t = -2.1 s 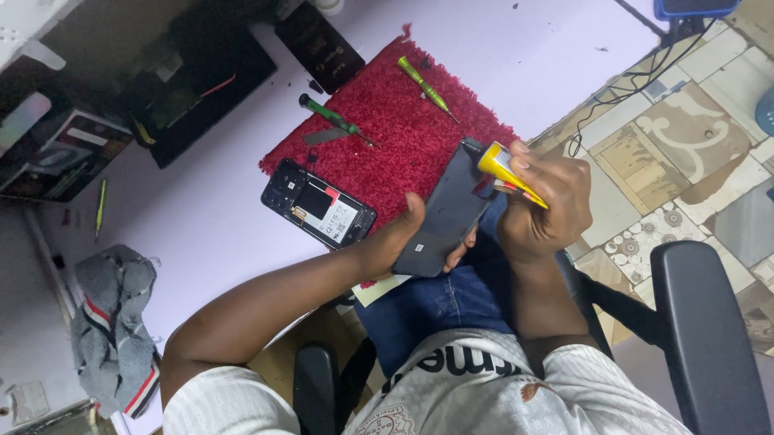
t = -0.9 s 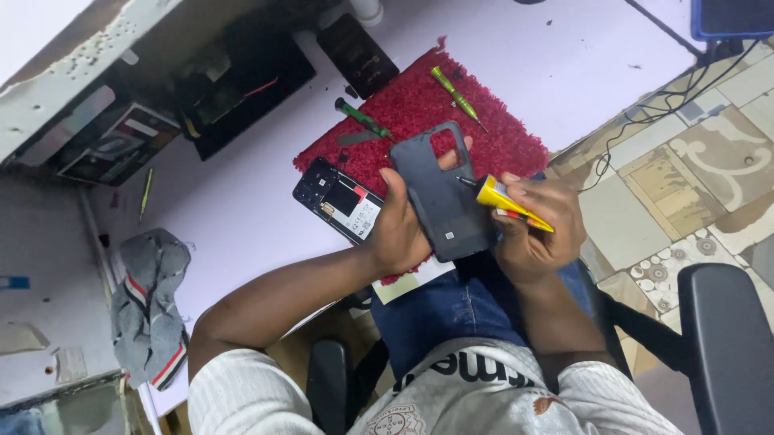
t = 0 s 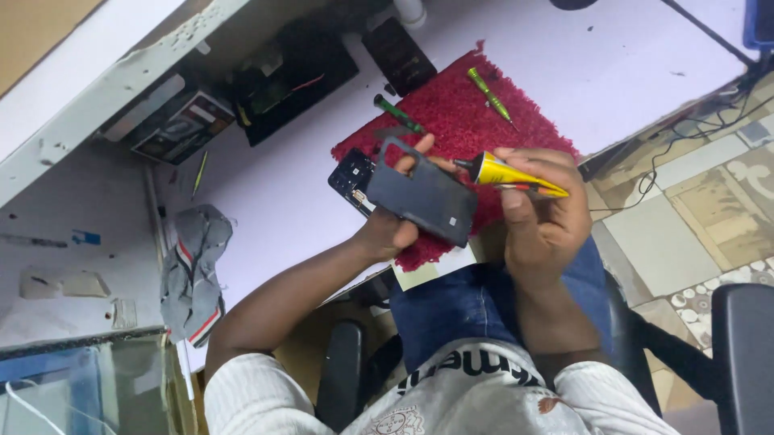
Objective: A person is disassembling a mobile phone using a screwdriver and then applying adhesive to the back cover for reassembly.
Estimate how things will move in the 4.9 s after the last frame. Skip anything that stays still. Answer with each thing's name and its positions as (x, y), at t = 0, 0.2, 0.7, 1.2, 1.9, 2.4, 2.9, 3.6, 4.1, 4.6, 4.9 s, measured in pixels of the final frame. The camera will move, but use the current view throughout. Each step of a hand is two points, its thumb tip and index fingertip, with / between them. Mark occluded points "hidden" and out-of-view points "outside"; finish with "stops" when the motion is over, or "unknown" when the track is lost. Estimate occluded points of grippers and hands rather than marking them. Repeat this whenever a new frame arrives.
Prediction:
dark phone back cover: (421, 193) (428, 200) (430, 196) (430, 201) (431, 203) (430, 204) (430, 206) (428, 204) (438, 216) stops
yellow glue tube: (510, 174) (465, 197) (466, 226) (454, 238) (452, 238) (455, 229) (468, 227) (495, 143) stops
left hand: (402, 249)/(430, 138) (424, 261)/(448, 154) (432, 265)/(457, 164) (434, 268)/(454, 173) (437, 265)/(457, 177) (435, 270)/(459, 182) (433, 270)/(456, 180) (370, 195)/(462, 196) (419, 224)/(471, 230) (424, 209)/(467, 234) (425, 200)/(466, 234)
right hand: (508, 194)/(514, 169) (460, 209)/(467, 185) (465, 239)/(468, 223) (457, 253)/(460, 236) (453, 241)/(455, 236) (459, 230)/(459, 228) (473, 250)/(472, 223) (512, 138)/(524, 103) (467, 177)/(470, 172) (472, 178)/(478, 175) (472, 169)/(477, 169)

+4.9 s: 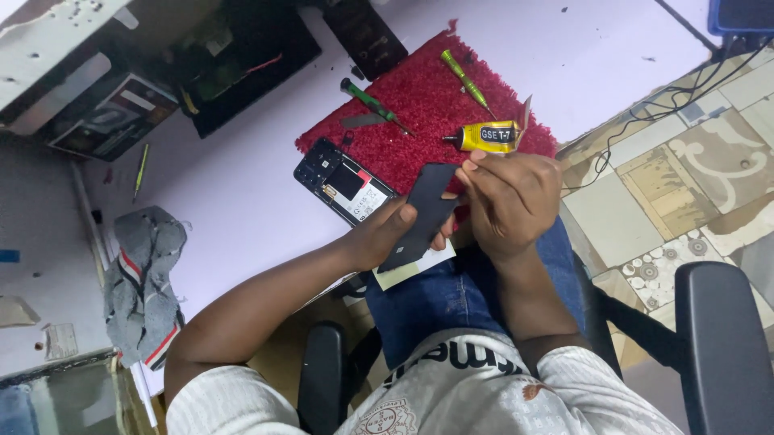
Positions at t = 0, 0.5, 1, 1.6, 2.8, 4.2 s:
left hand: (410, 204)/(451, 235) (413, 212)/(452, 238) (408, 215)/(462, 206) (411, 219)/(455, 232) stops
right hand: (459, 169)/(464, 168) (539, 164)/(534, 161) (563, 124)/(609, 104) (586, 153)/(558, 158) (492, 144)/(515, 145) (533, 117)/(551, 92)

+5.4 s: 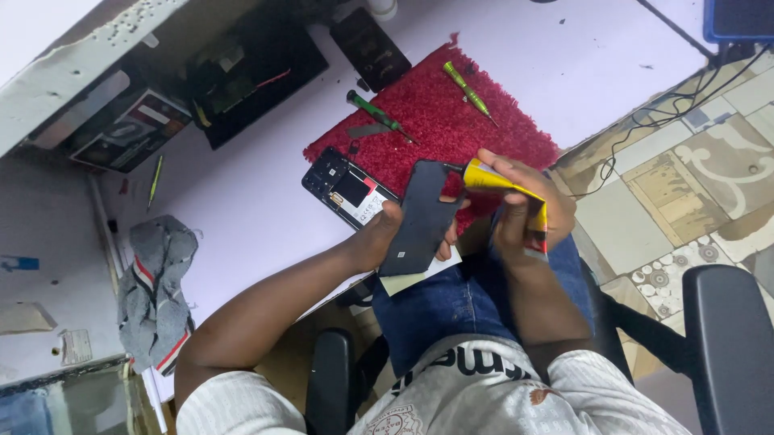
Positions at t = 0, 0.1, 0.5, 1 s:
left hand: (371, 194)/(457, 235) (374, 200)/(454, 232) (386, 203)/(456, 232) (394, 207)/(457, 233)
right hand: (514, 197)/(498, 170) (508, 202)/(494, 178) (501, 202)/(494, 182) (498, 200)/(489, 180)

